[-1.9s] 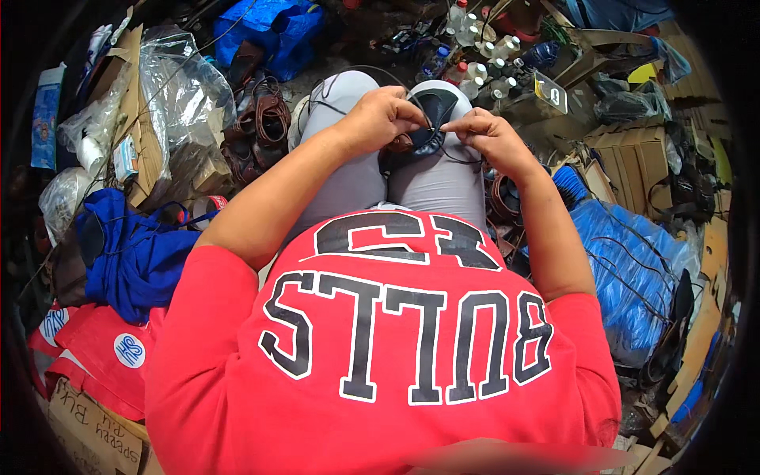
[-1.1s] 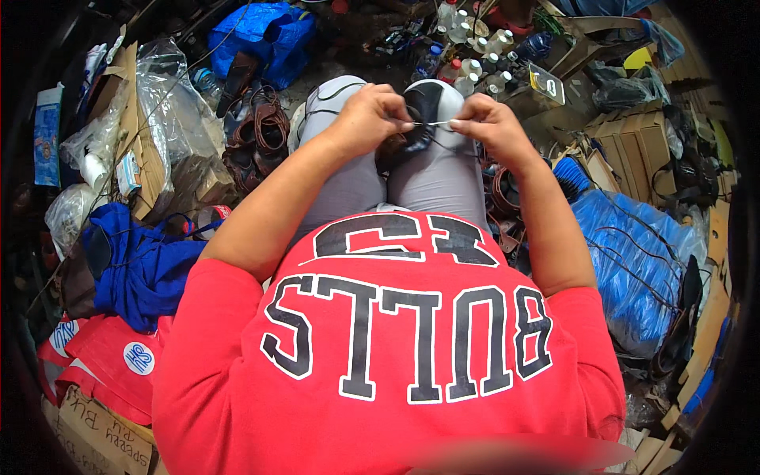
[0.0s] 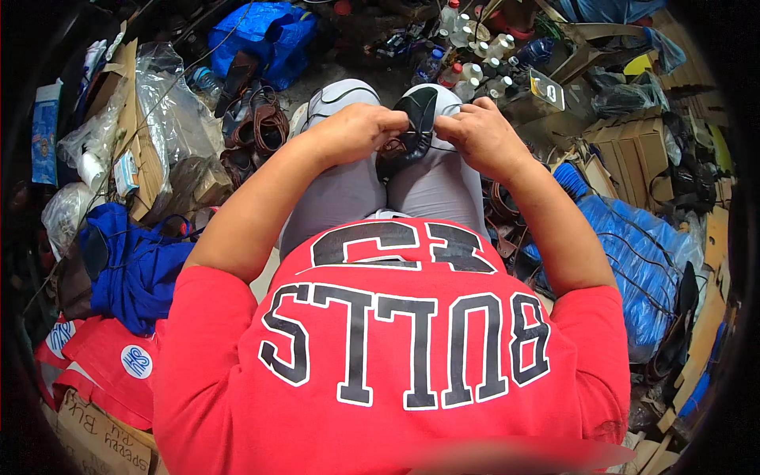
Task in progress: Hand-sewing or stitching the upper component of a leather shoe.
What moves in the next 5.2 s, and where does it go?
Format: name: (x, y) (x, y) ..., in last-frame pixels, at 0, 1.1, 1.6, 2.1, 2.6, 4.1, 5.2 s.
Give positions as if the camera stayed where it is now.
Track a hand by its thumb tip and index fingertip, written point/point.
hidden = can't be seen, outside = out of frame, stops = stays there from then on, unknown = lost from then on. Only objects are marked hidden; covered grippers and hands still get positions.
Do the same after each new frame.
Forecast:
long black stitching thread: (336, 102) (358, 116) (364, 121) (456, 138) (449, 137) (457, 147) (462, 162)
left hand: (385, 133)/(388, 129) (131, 119)/(125, 105) (293, 117)/(291, 126) (418, 119)/(426, 88) (428, 129)/(427, 120) (350, 39)/(347, 75) (422, 116)/(424, 101)
right hand: (457, 135)/(455, 137) (642, 184)/(645, 171) (524, 137)/(525, 148) (466, 129)/(460, 119) (453, 136)/(447, 128) (506, 95)/(497, 114) (437, 123)/(451, 124)

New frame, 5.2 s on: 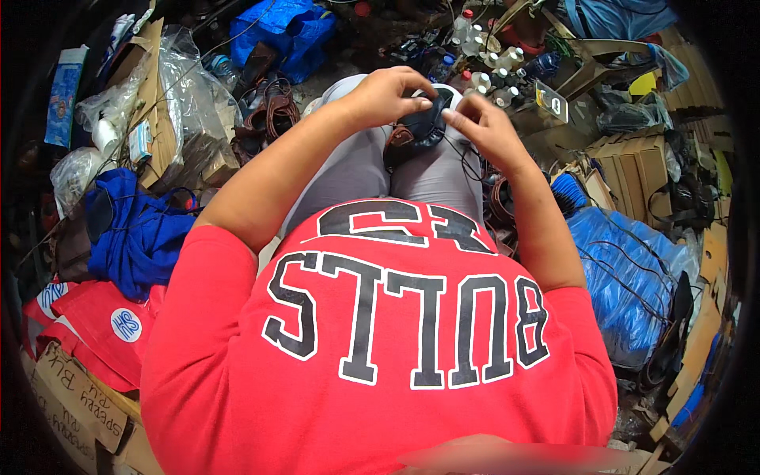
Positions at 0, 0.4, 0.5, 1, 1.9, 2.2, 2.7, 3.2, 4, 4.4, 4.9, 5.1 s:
long black stitching thread: (464, 158) (466, 157) (465, 161) (463, 167) (463, 170) (331, 113) (465, 160) (466, 158) (467, 164) (469, 168) (343, 109) (459, 145)
metal sewing needle: hidden hidden (475, 141) (446, 131) (441, 131) (436, 129) (441, 129) (440, 129) (441, 127) (443, 125) (436, 123) (433, 122)
metal sewing needle: hidden hidden hidden hidden hidden (417, 120) (428, 123) (429, 124) (428, 124) (430, 124) (449, 126) (457, 127)
left hand: (429, 112)/(432, 99) (448, 123)/(445, 107) (444, 121)/(446, 110) (431, 121)/(447, 116) (397, 112)/(419, 104) (401, 128)/(409, 121) (411, 126)/(422, 120) (411, 128)/(423, 123) (423, 131)/(431, 121) (416, 126)/(424, 119) (434, 127)/(433, 117) (425, 126)/(422, 121)
right hand: (443, 119)/(456, 122) (490, 140)/(492, 148) (481, 139)/(477, 134) (460, 137)/(456, 131) (456, 148)/(449, 134) (454, 153)/(444, 133) (470, 139)/(449, 128) (476, 139)/(450, 128) (453, 140)/(445, 127) (456, 146)/(447, 126) (454, 130)/(458, 128) (468, 133)/(471, 135)

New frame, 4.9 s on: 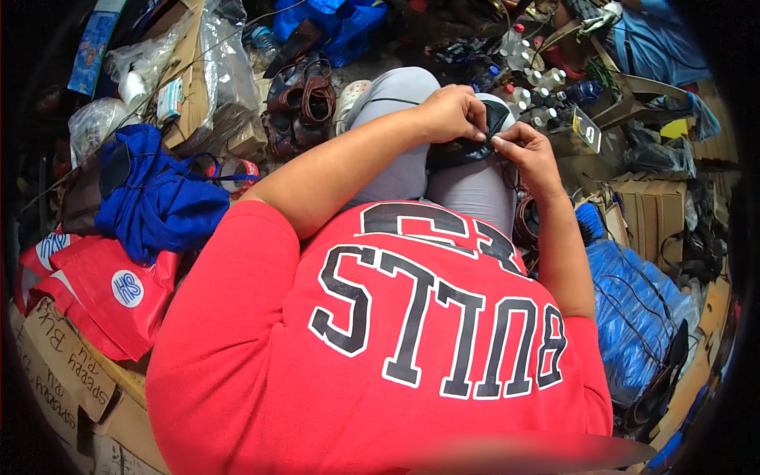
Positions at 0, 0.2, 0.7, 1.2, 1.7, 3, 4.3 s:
long black stitching thread: (389, 101) (499, 158) (503, 149) (499, 149) (407, 113) (422, 110) (435, 133)
metal sewing needle: (493, 138) (500, 140) (515, 143) hidden hidden hidden hidden
left hand: (477, 135)/(478, 125) (469, 133)/(467, 127) (476, 132)/(476, 130) (469, 130)/(468, 127) (481, 58)/(479, 65) (314, 72)/(314, 74) (466, 136)/(483, 132)
right hand: (497, 142)/(501, 141) (510, 148)/(513, 150) (540, 147)/(539, 146) (508, 142)/(507, 140) (587, 102)/(573, 97) (576, 186)/(570, 190) (505, 154)/(495, 148)

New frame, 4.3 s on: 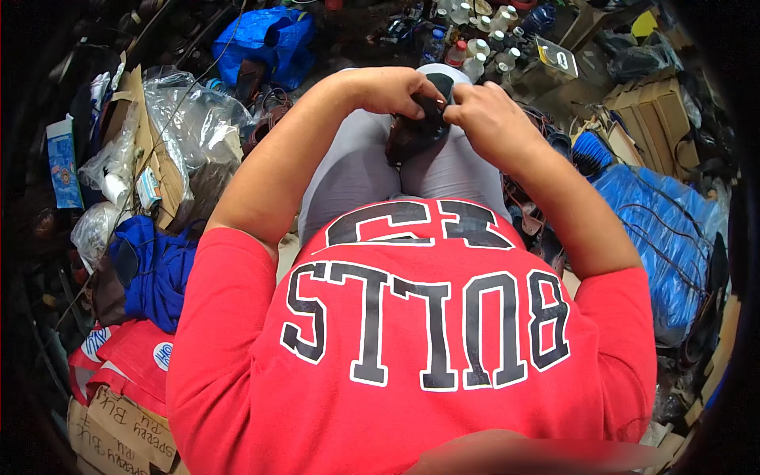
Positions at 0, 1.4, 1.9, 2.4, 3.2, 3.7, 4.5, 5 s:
black leather shoe upper: (420, 125) (421, 115) (428, 119) (420, 121) (439, 118) (427, 132) (423, 124) (424, 124)
long black stitching thread: (386, 127) (470, 116) (349, 78) (344, 112) (339, 122) (327, 116) (462, 127) (467, 127)
metal sewing needle: hidden hidden hidden hidden (470, 135) (458, 130) (452, 118) (455, 115)
left hand: (421, 116)/(439, 105) (386, 108)/(381, 97) (336, 69)/(336, 52) (168, 77)/(180, 56) (430, 146)/(426, 134) (455, 109)/(448, 91) (432, 111)/(448, 100) (439, 110)/(454, 99)
right hand: (465, 121)/(453, 118) (498, 98)/(492, 69) (448, 92)/(462, 93) (446, 100)/(457, 94) (451, 108)/(459, 102) (463, 134)/(485, 142) (475, 128)/(469, 120) (475, 118)/(464, 111)

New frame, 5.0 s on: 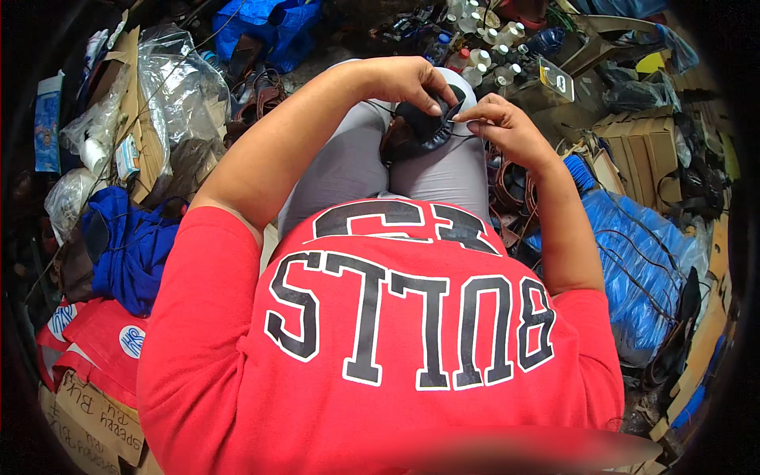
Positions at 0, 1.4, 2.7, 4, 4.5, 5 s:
long black stitching thread: (462, 135) (314, 113) (326, 106) (329, 104) (333, 100) (465, 137)
metal sewing needle: hidden (411, 115) (434, 116) (439, 118) (444, 124) (467, 124)
left hand: (437, 115)/(453, 105) (389, 123)/(402, 117) (413, 117)/(426, 115) (417, 127)/(432, 119) (431, 122)/(428, 116) (422, 117)/(426, 113)
right hand: (472, 127)/(461, 119) (457, 146)/(448, 126) (482, 135)/(457, 122) (468, 138)/(453, 121) (454, 125)/(456, 121) (489, 137)/(492, 136)

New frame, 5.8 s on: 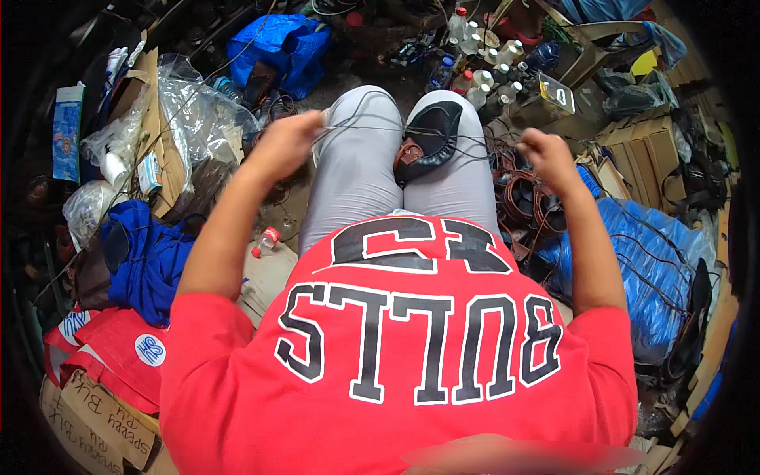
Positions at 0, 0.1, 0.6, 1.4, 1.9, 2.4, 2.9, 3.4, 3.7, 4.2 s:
long black stitching thread: (373, 128) (372, 114) (382, 123) (379, 130) (475, 154) (467, 156) (368, 92) (465, 151) (472, 137) (376, 122)
left hand: (329, 129)/(329, 126) (311, 106)/(309, 109) (150, 133)/(150, 126) (308, 127)/(308, 133) (446, 138)/(449, 118) (444, 141)/(445, 137) (434, 145)/(448, 135) (422, 158)/(420, 147) (348, 94)/(357, 93) (316, 75)/(328, 84)
right hand: (523, 143)/(520, 143) (536, 122)/(532, 123) (610, 156)/(602, 140) (564, 147)/(563, 155) (478, 141)/(472, 134) (470, 152)/(465, 144) (467, 150)/(461, 151) (471, 152)/(474, 149) (530, 111)/(515, 113) (534, 149)/(523, 151)

